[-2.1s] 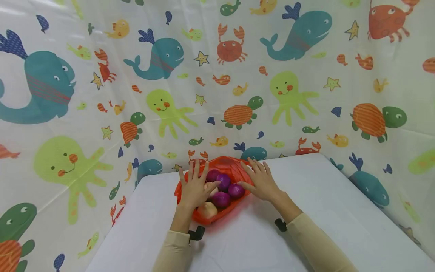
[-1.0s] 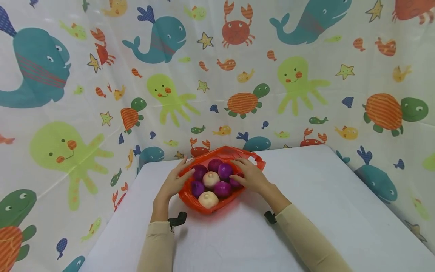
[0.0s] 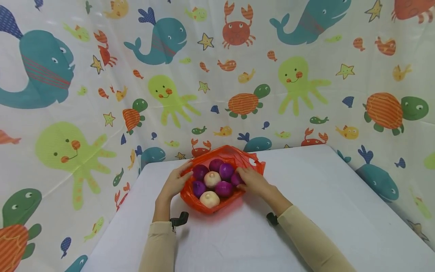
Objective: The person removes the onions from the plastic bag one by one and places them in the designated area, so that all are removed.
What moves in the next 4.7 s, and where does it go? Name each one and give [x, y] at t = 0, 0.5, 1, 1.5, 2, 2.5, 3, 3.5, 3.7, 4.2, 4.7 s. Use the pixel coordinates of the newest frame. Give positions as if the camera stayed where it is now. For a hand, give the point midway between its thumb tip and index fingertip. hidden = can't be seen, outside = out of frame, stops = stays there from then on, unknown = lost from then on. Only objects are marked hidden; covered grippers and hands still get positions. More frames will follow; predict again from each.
purple onion: [237, 179] [236, 169] [249, 154] [266, 148] [279, 151] [291, 153] [304, 157] [315, 160] stops
right hand: [232, 182] [231, 171] [244, 155] [262, 148] [274, 150] [287, 152] [301, 155] [313, 159] [315, 159] unknown

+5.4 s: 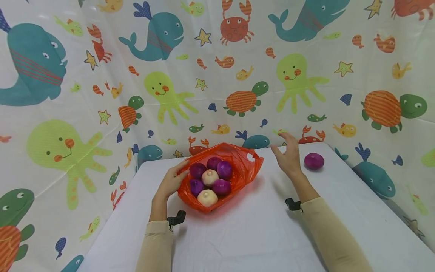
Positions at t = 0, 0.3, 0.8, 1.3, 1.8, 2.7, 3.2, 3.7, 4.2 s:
purple onion: [224, 169] [224, 169] [224, 169] [224, 169] [224, 169] [222, 166] [225, 163] [234, 161] [244, 152]
right hand: [272, 139] [260, 142] [237, 156] [225, 167] [217, 168] [215, 165] [216, 164] [226, 162] [236, 154]

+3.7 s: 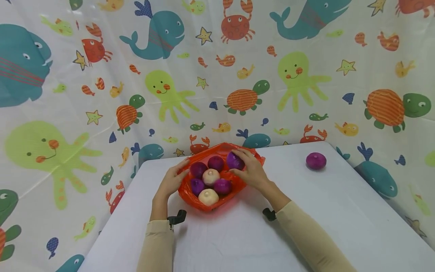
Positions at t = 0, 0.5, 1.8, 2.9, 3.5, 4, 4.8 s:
purple onion: [235, 160] [246, 152] [282, 149] [293, 156] [295, 158] [299, 160] [301, 161]
right hand: [227, 161] [237, 153] [274, 148] [288, 154] [290, 158] [294, 161] [297, 161]

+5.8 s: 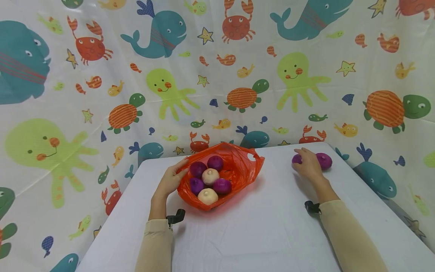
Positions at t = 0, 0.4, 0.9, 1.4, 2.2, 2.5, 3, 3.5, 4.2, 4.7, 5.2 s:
purple onion: [222, 186] [222, 186] [222, 186] [222, 186] [222, 186] [222, 186] [220, 186] [220, 185] [221, 182] [225, 171] [232, 164]
right hand: [292, 157] [280, 149] [259, 147] [240, 153] [218, 171] [215, 176] [215, 179] [214, 186] [215, 183] [219, 173] [226, 166]

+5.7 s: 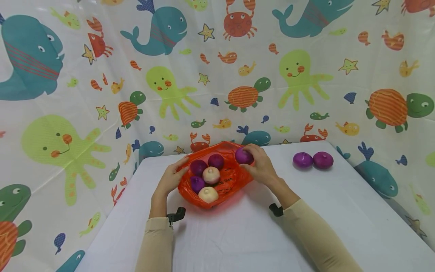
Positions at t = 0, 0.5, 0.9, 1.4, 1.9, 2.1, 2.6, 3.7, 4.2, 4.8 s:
purple onion: [244, 156] [258, 149] [270, 146] [278, 150] [280, 156] [281, 156] [283, 159] [282, 160] [286, 161] [287, 160]
right hand: [238, 158] [252, 150] [264, 146] [274, 149] [276, 155] [277, 156] [279, 159] stops

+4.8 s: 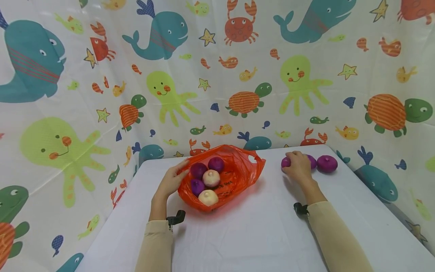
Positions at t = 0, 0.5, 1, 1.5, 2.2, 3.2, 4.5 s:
white onion: [208, 198] [208, 198] [208, 198] [208, 198] [206, 197] [209, 191] [250, 151]
right hand: [282, 161] [269, 149] [247, 154] [218, 175] [200, 199] [203, 192] [246, 152]

